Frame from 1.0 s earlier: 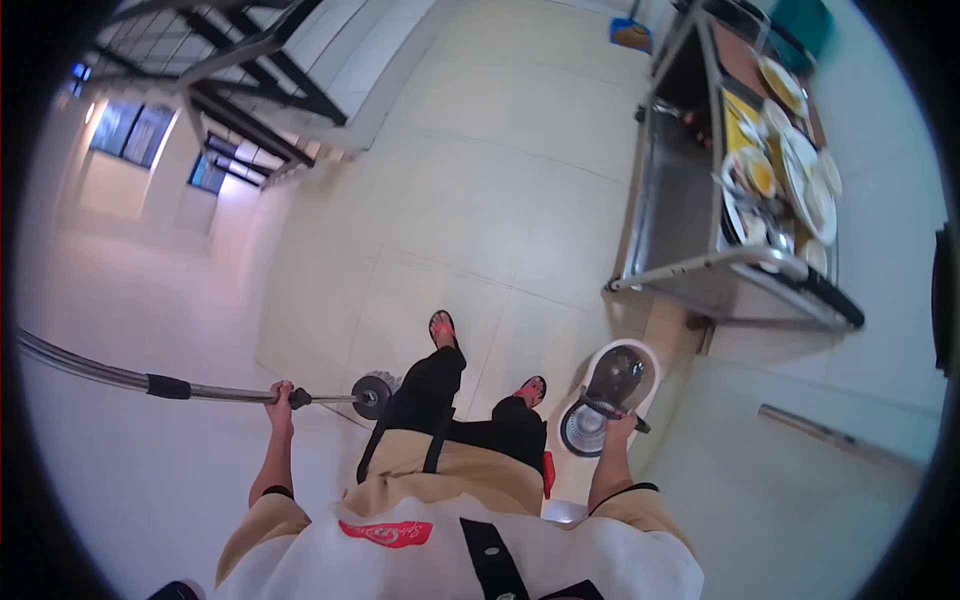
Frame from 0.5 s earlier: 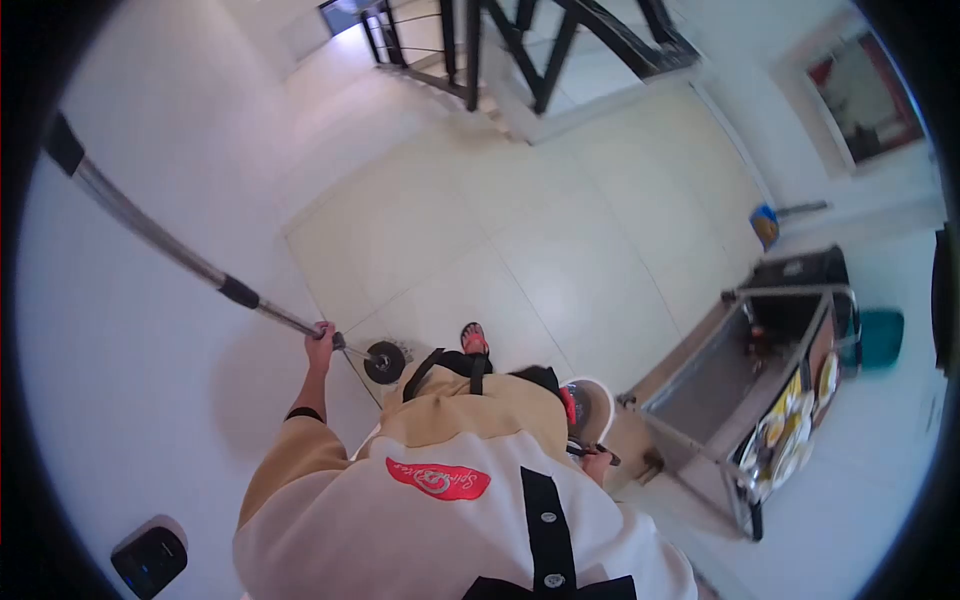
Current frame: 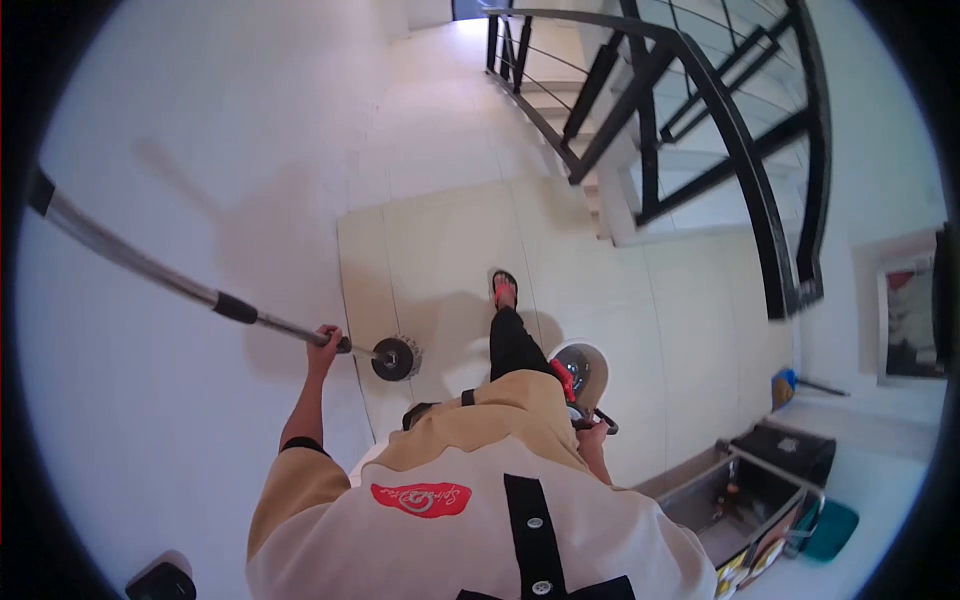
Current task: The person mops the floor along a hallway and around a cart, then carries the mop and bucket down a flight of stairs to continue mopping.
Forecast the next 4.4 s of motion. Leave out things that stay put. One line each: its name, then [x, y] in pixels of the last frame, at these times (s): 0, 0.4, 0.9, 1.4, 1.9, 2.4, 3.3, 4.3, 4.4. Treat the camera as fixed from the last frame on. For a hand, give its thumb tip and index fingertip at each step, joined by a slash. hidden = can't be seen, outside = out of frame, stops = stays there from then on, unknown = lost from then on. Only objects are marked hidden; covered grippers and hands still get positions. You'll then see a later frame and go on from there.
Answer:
spin mop with steel handle: [293, 328] [298, 337] [284, 308] [282, 309] [262, 289] [271, 277] [249, 242] [183, 288] [181, 300]
white spin mop bucket: [581, 381] [574, 273] [527, 171] [455, 145] [388, 121] [362, 132] [348, 174] hidden hidden
left hand: [339, 330]/[338, 330] [339, 316]/[339, 317] [319, 283]/[318, 283] [306, 276]/[302, 274] [291, 255]/[287, 257] [287, 258]/[282, 263] [265, 243]/[263, 250] [216, 303]/[210, 309] [194, 303]/[178, 313]
right hand: [605, 419]/[594, 420] [611, 284]/[605, 290] [568, 152]/[566, 158] [481, 115]/[480, 120] [399, 94]/[401, 97] [368, 110]/[369, 115] [366, 164]/[365, 161] unknown

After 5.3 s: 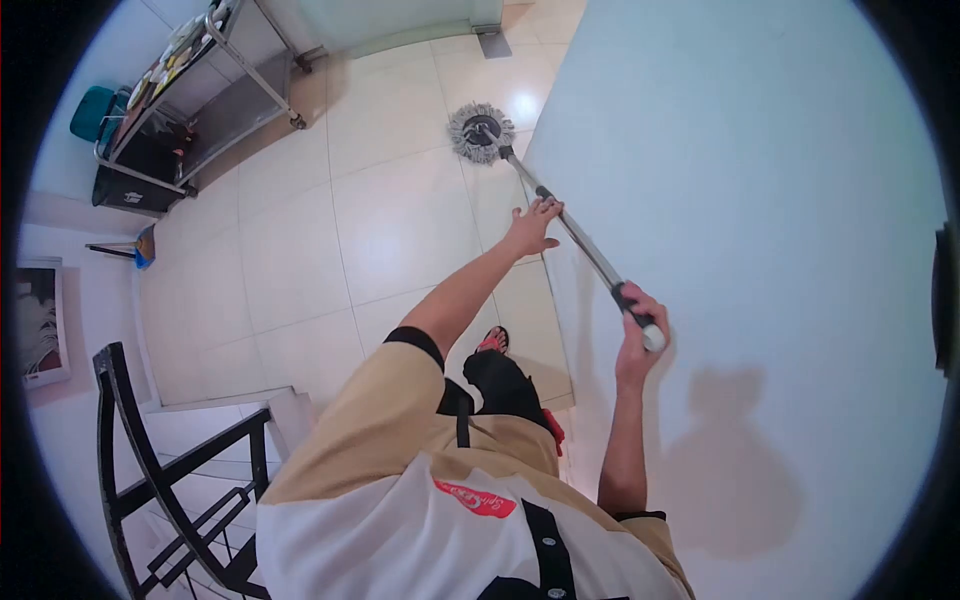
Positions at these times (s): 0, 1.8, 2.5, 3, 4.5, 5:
spin mop with steel handle: [558, 213] [462, 0] [399, 8] outside [337, 149] [286, 284]
left hand: [557, 240]/[557, 207] [480, 31]/[477, 25] [420, 34]/[415, 30] [437, 28]/[424, 33] [377, 159]/[365, 152] [360, 275]/[347, 274]
right hand: [626, 318]/[637, 315] outside outside outside [388, 131]/[391, 143] [245, 126]/[275, 159]

